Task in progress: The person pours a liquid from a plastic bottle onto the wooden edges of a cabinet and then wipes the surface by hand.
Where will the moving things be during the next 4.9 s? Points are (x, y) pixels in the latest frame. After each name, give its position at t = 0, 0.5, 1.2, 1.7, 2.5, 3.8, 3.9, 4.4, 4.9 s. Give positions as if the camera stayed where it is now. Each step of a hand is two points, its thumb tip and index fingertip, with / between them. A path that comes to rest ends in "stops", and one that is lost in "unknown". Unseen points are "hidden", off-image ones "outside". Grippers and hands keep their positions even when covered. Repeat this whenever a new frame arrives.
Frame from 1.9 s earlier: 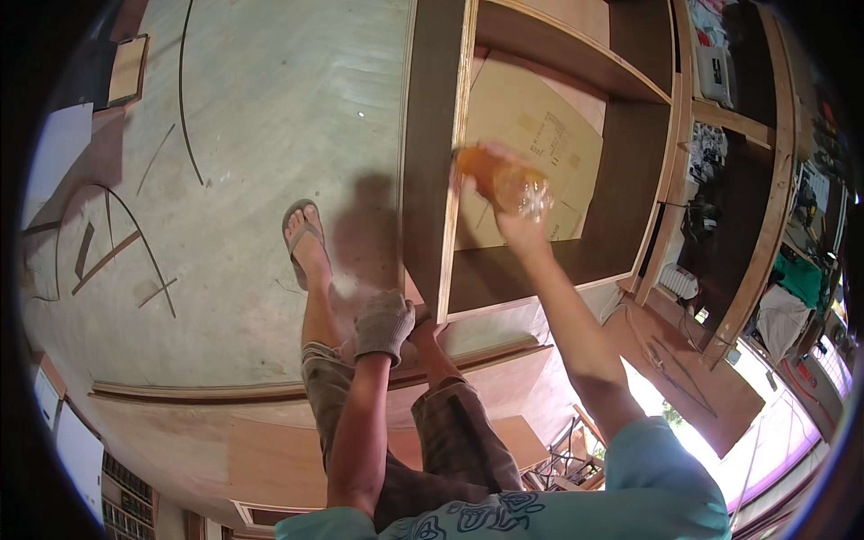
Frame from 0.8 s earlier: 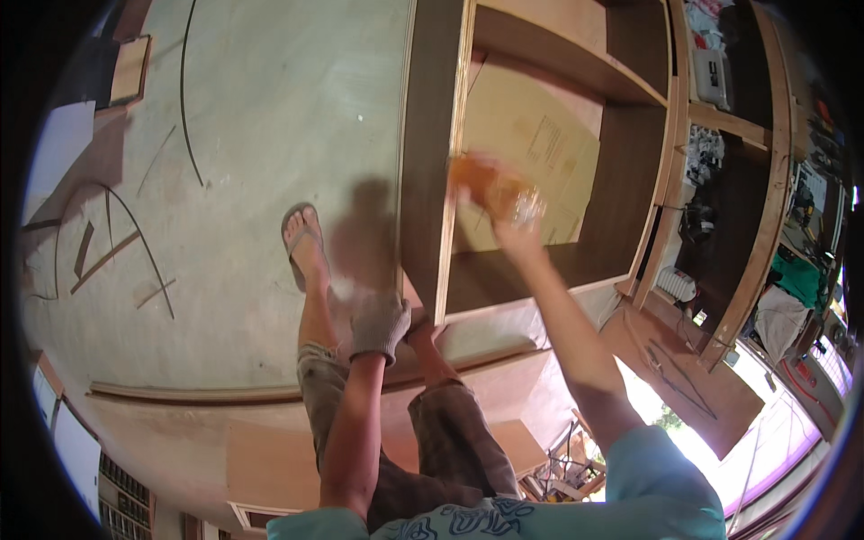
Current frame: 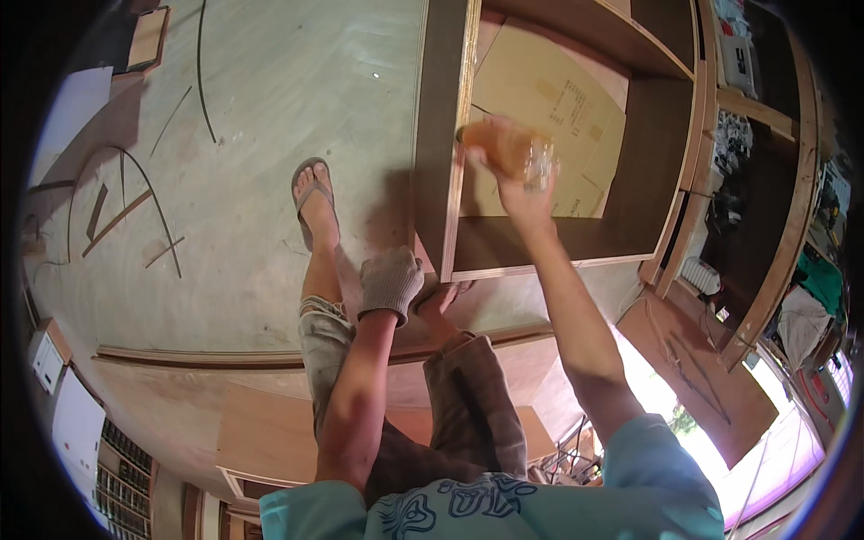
plastic bottle of amber liquid with black cap: (509, 150) (554, 152) (555, 174) (506, 160) (493, 230) (508, 238) (502, 237) (505, 218) (498, 269)
left hand: (413, 259)/(404, 264) (422, 312)/(413, 312) (422, 315)/(413, 310) (426, 316)/(416, 311) stops
right hand: (484, 153)/(497, 125) (572, 143)/(557, 119) (536, 176)/(560, 139) (464, 165)/(493, 128) (473, 227)/(479, 206) (470, 238)/(504, 203) (465, 239)/(496, 206) (470, 230)/(484, 205) (467, 274)/(495, 244)

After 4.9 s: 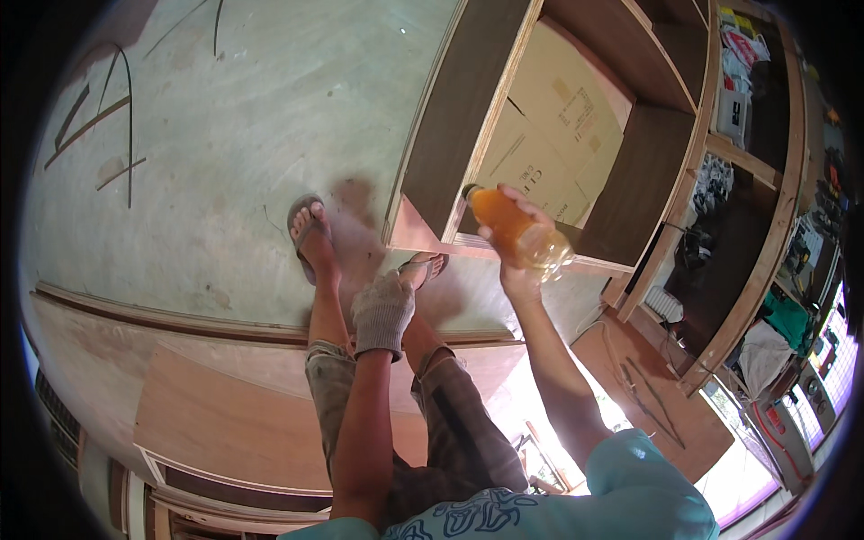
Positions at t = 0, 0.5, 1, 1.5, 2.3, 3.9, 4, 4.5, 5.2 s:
plastic bottle of amber liquid with black cap: (517, 231) (508, 239) (514, 201) (503, 227) (568, 84) (495, 267) (494, 270) (504, 244) (470, 295)
right hand: (479, 232)/(519, 202) (472, 240)/(507, 217) (481, 213)/(506, 188) (469, 231)/(496, 202) (528, 83)/(562, 61) (455, 271)/(487, 243) (454, 265)/(485, 238) (467, 259)/(493, 230) (443, 294)/(467, 266)

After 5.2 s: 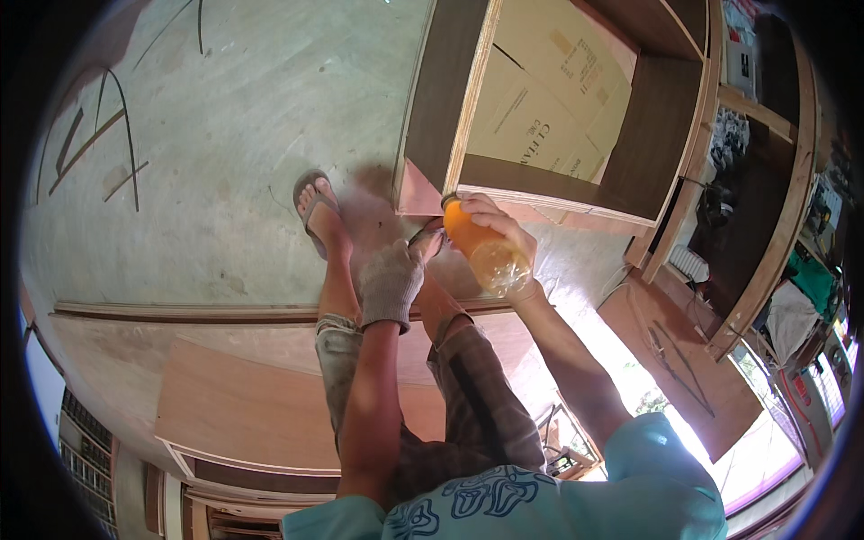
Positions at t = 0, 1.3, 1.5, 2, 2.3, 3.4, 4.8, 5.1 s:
plastic bottle of amber liquid with black cap: (483, 246) (534, 302) (492, 273) (470, 186) (489, 177) (458, 234) (477, 230) (484, 234)
left hand: (414, 253)/(402, 250) (413, 294)/(390, 269) (350, 312)/(332, 281) (249, 234)/(237, 238) (251, 258)/(237, 242) (266, 307)/(238, 268) (272, 305)/(241, 281) (275, 301)/(243, 277)
right hand: (454, 246)/(477, 215) (510, 291)/(548, 268) (460, 256)/(503, 242) (444, 180)/(493, 169) (453, 159)/(502, 149) (438, 215)/(490, 221) (455, 207)/(499, 194) (461, 209)/(504, 194)

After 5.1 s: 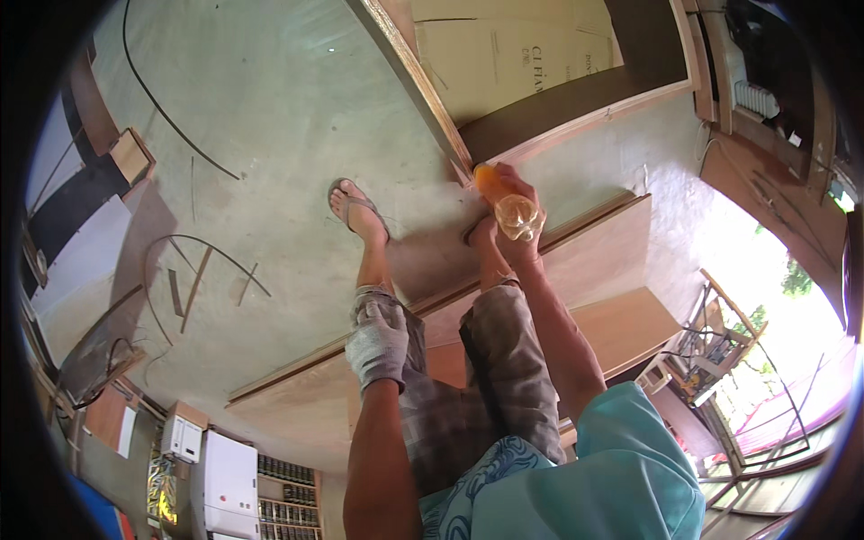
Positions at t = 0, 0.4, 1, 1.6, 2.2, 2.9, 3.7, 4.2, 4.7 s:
plastic bottle of amber liquid with black cap: (506, 201) (470, 81) (445, 90) (526, 205) (506, 200) (536, 182) (636, 336) (755, 386) (780, 299)
left hand: (398, 310)/(370, 305) (400, 307)/(375, 303) (398, 306)/(374, 307) (391, 305)/(369, 306) (391, 305)/(366, 299) (393, 307)/(369, 303) (295, 304)/(304, 306) (392, 356)/(393, 355) (290, 345)/(289, 335)
right hand: (482, 191)/(502, 165) (448, 103)/(464, 83) (422, 103)/(437, 76) (499, 198)/(522, 180) (475, 201)/(496, 181) (539, 177)/(531, 170) (650, 338)/(643, 336) (755, 399)/(762, 387) (785, 332)/(790, 306)

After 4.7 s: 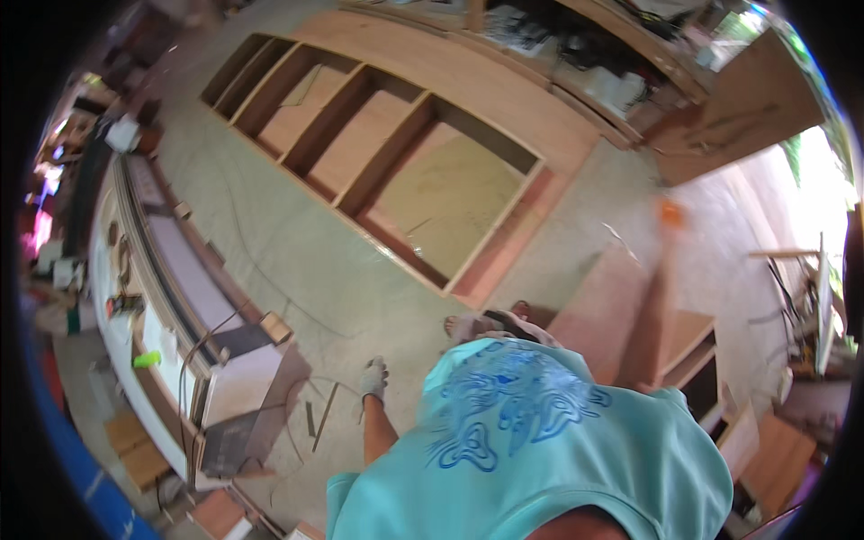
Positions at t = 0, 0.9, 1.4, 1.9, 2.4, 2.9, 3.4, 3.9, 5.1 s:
plastic bottle of amber liquid with black cap: (670, 213) (577, 130) (610, 92) (627, 104) (614, 151) (577, 178) (582, 180) (576, 162) (630, 12)
left hand: (379, 356)/(382, 360) (472, 377)/(473, 383) (504, 349)/(496, 361) (495, 355)/(485, 366) (535, 234)/(501, 212) (606, 177)/(564, 162) (591, 182)/(560, 162) (604, 174)/(577, 150) (518, 269)/(509, 273)
right hand: (706, 223)/(690, 204) (590, 116)/(565, 114) (623, 83)/(603, 77) (644, 95)/(625, 90) (626, 143)/(604, 141) (617, 195)/(581, 220) (643, 196)/(616, 168) (619, 187)/(577, 199) outside

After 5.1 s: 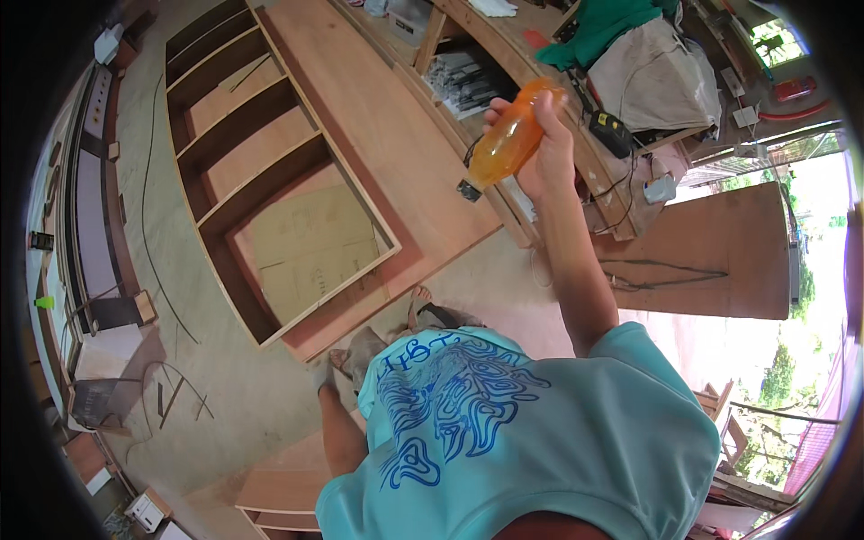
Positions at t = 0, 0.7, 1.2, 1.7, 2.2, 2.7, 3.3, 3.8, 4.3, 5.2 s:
plastic bottle of amber liquid with black cap: (512, 139) (505, 121) (452, 194) (415, 174) (415, 155) (403, 160) (398, 170) (394, 165) (412, 194) (419, 188)
left hand: (325, 351)/(323, 348) (353, 388)/(355, 388) (415, 356)/(404, 355) (425, 376)/(416, 380) (435, 372)/(425, 377) stops
right hand: (551, 93)/(524, 91) (504, 97)/(500, 92) (444, 196)/(451, 183) (409, 175)/(415, 165) (410, 145)/(414, 146) (396, 158)/(401, 152) (391, 177)/(394, 164) (387, 173)/(390, 160) (408, 203)/(409, 189) (415, 184)/(418, 176)

